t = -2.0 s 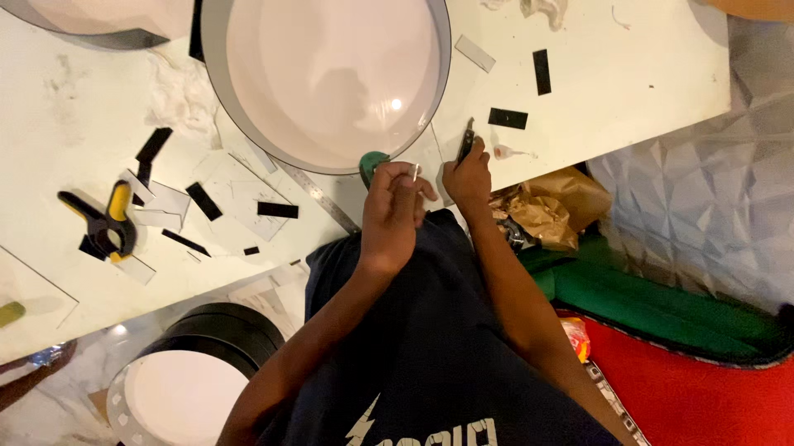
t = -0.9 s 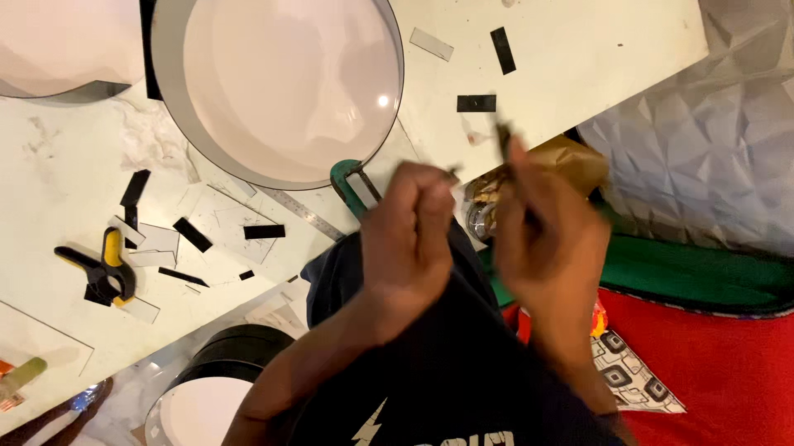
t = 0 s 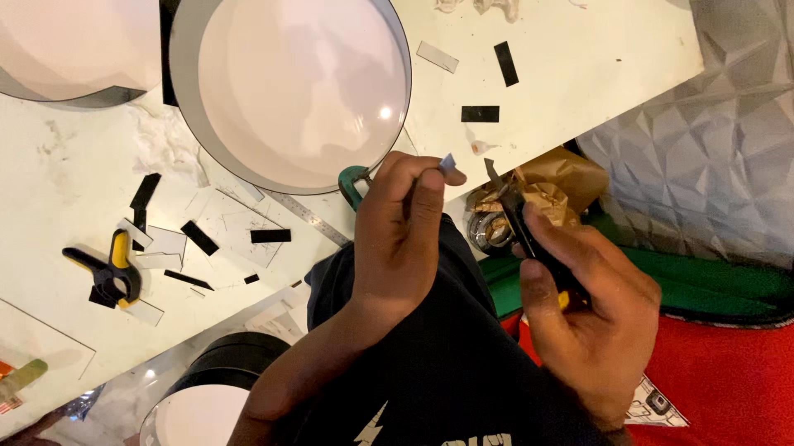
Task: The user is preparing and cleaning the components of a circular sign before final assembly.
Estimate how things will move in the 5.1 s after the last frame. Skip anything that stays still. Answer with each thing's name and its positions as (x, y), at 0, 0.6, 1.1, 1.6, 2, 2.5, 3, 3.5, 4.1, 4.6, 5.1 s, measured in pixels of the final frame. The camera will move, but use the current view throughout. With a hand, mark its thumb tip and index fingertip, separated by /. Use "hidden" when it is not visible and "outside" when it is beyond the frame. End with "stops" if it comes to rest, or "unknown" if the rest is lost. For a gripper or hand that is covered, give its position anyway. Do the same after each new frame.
black and yellow utility knife: (531, 233) (484, 236) (535, 178) (469, 228) (471, 225) (524, 144) (467, 213) (514, 148) (459, 208) (502, 179) (440, 174)
small gray plastic scraper piece: (448, 164) (447, 165) (446, 179) (425, 164) (427, 162) (424, 158) (422, 153) (412, 152) (401, 150) (423, 178) hidden
left hand: (431, 172)/(458, 180) (432, 185)/(438, 196) (435, 195)/(449, 204) (415, 178)/(421, 197) (415, 177)/(423, 193) (449, 217)/(460, 225) (410, 169)/(417, 192) (402, 178)/(445, 180) (383, 164)/(409, 173) (405, 195)/(422, 203) (423, 203)/(424, 201)
right hand: (529, 260)/(526, 215) (495, 263)/(492, 216) (534, 196)/(539, 148) (480, 260)/(472, 210) (485, 256)/(479, 208) (521, 159)/(518, 116) (487, 247)/(471, 194) (519, 166)/(519, 124) (477, 243)/(467, 194) (498, 184)/(482, 148) (433, 181)/(443, 158)

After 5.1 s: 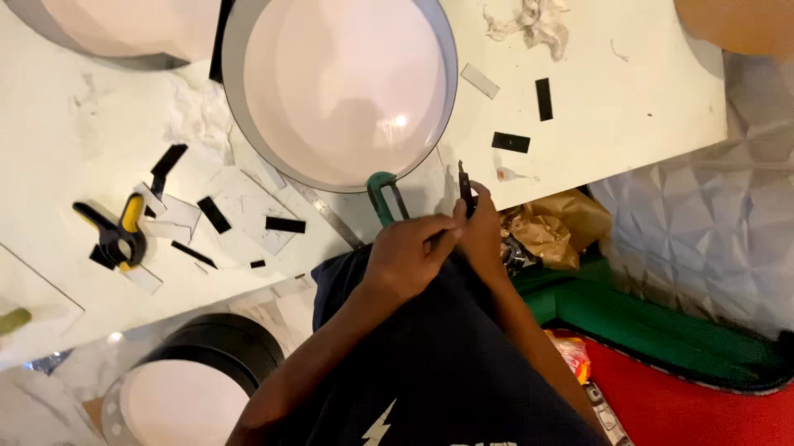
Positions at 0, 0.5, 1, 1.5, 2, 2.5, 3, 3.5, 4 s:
black and yellow utility knife: (466, 195) (462, 183) (459, 177) (452, 177) stops
small gray plastic scraper piece: hidden hidden hidden (421, 164) (411, 154) (415, 151) (413, 111) (383, 70) (374, 64)
left hand: (459, 223)/(457, 221) (437, 222)/(438, 225) (422, 179)/(428, 183) (404, 148)/(406, 152) (406, 143)/(406, 155) (384, 89)/(364, 48) (377, 125)/(380, 87) (371, 105)/(341, 33) (355, 96)/(341, 31)
right hand: (460, 201)/(473, 180) (458, 190)/(466, 170) (465, 166)/(433, 171) (432, 170)/(426, 180) (413, 158)/(414, 158) (419, 149)/(420, 155) (415, 109)/(417, 113) (389, 73)/(385, 68) (382, 71)/(379, 71)

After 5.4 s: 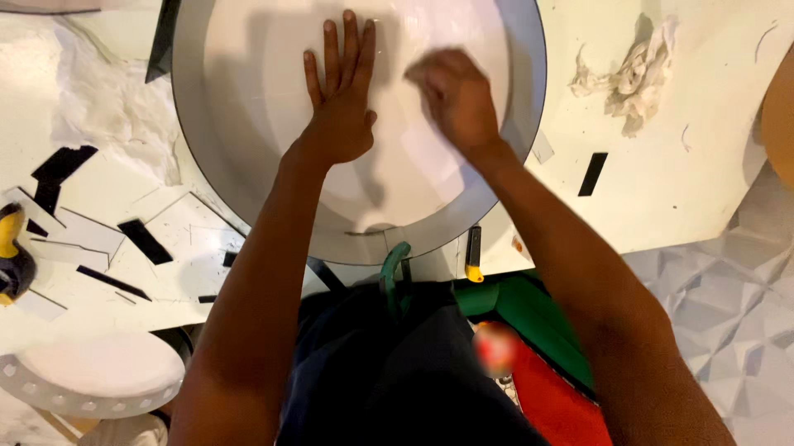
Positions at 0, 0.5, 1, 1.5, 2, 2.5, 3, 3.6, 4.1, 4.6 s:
small gray plastic scraper piece: (409, 76) (410, 67) (418, 62) (424, 43) (412, 69) (421, 91) (400, 187) outside (421, 34) (414, 75)
left hand: (357, 116)/(368, 26) (359, 117)/(369, 25) (398, 119)/(367, 26) (409, 117)/(370, 25) (367, 101)/(371, 25) (379, 93)/(372, 33) (404, 126)/(378, 34) (406, 141)/(370, 27) (409, 155)/(373, 25) (402, 155)/(378, 24)
right hand: (422, 76)/(406, 75) (420, 77)/(408, 78) (434, 65)/(439, 65) (435, 56)/(441, 52) (418, 72)/(405, 66) (431, 100)/(440, 108) (409, 196)/(405, 198) outside (425, 52)/(424, 30) (418, 81)/(416, 75)

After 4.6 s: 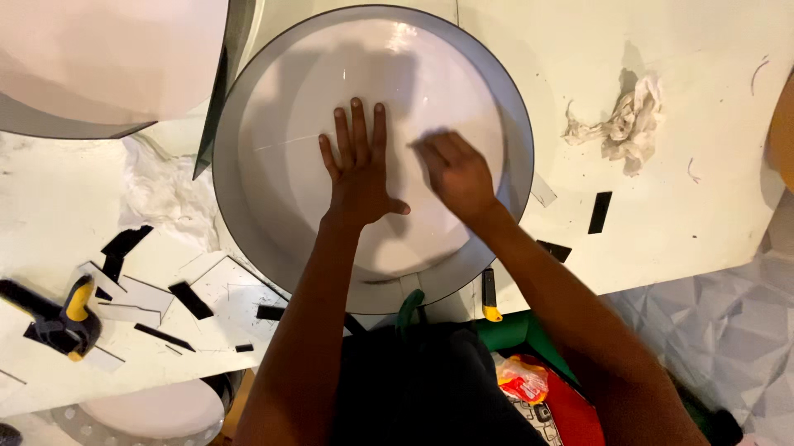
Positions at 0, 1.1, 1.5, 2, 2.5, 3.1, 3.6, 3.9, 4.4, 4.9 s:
small gray plastic scraper piece: (414, 146) (410, 59) (396, 70) (420, 100) (409, 170) (415, 151) (412, 246) (429, 172) (420, 256) (481, 226)
left hand: (410, 213)/(379, 108) (408, 215)/(376, 109) (412, 213)/(376, 110) (407, 216)/(376, 110) (392, 163)/(377, 111) (383, 161)/(374, 105) (384, 156)/(374, 102) (388, 155)/(376, 101) (422, 170)/(380, 106) (426, 227)/(440, 192)
right hand: (419, 151)/(416, 146) (423, 75)/(419, 64) (423, 87)/(397, 69) (435, 114)/(426, 96) (425, 176)/(411, 167) (425, 158)/(413, 149) (420, 256)/(409, 248) (443, 181)/(439, 178) (429, 262)/(428, 246) (483, 236)/(487, 226)

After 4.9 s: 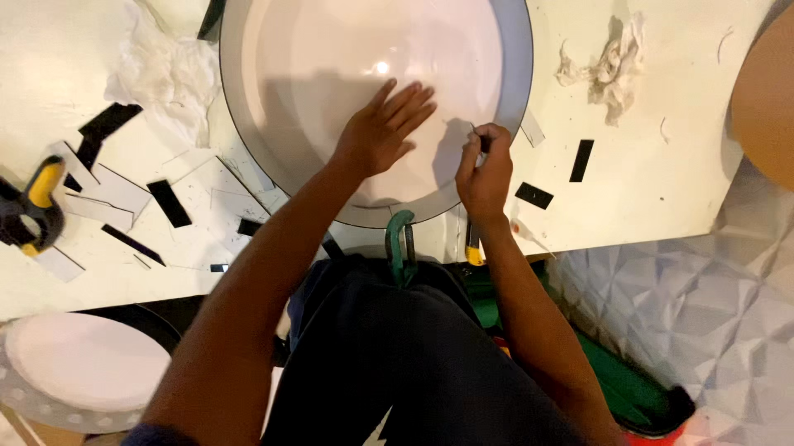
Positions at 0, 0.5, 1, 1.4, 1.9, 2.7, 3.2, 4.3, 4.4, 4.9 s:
small gray plastic scraper piece: (474, 129) (449, 133) (416, 122) (409, 170) (404, 170) (412, 134) (414, 139) (353, 183) (342, 186) (339, 190)
left hand: (417, 148)/(436, 102) (391, 165)/(413, 133) (375, 174)/(356, 94) (373, 174)/(358, 91) (377, 170)/(362, 87) (373, 171)/(357, 89) (373, 176)/(357, 92) (354, 154)/(367, 93) (355, 159)/(358, 72) (359, 157)/(348, 57)
right hand: (475, 138)/(479, 130) (457, 138)/(449, 131) (428, 131)/(428, 128) (419, 178)/(423, 178) (412, 182)/(413, 175) (422, 139)/(417, 141) (422, 143)/(426, 143) (363, 182)/(353, 186) (352, 184)/(340, 187) (348, 190)/(336, 190)

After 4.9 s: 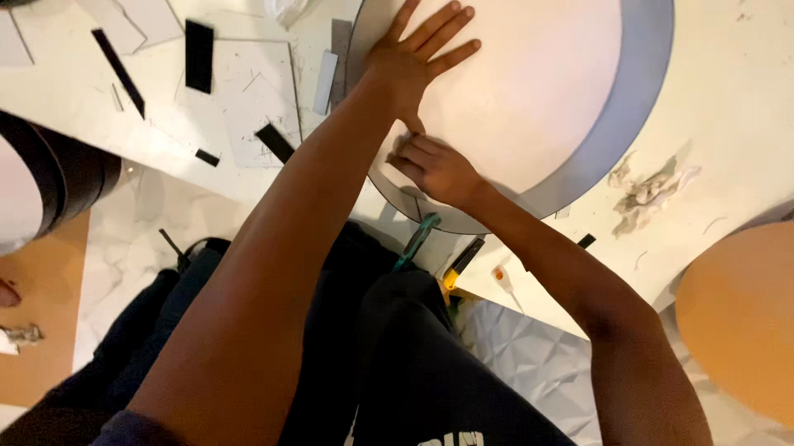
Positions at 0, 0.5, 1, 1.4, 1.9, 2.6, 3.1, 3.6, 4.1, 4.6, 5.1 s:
small gray plastic scraper piece: (391, 159) (399, 184) (390, 165) (388, 167) (404, 180) (388, 160) (403, 181) (411, 189) (433, 192) (449, 199) (457, 200)
left hand: (418, 136)/(476, 41) (407, 144)/(477, 37) stops
right hand: (400, 163)/(388, 156) (413, 188)/(395, 184) (399, 166)/(388, 164) (405, 173)/(388, 165) (416, 189)/(402, 180) (400, 167)/(386, 159) (418, 192)/(399, 181) (425, 196)/(408, 189) (443, 203)/(434, 195) (456, 206)/(451, 201) (463, 206)/(458, 201)

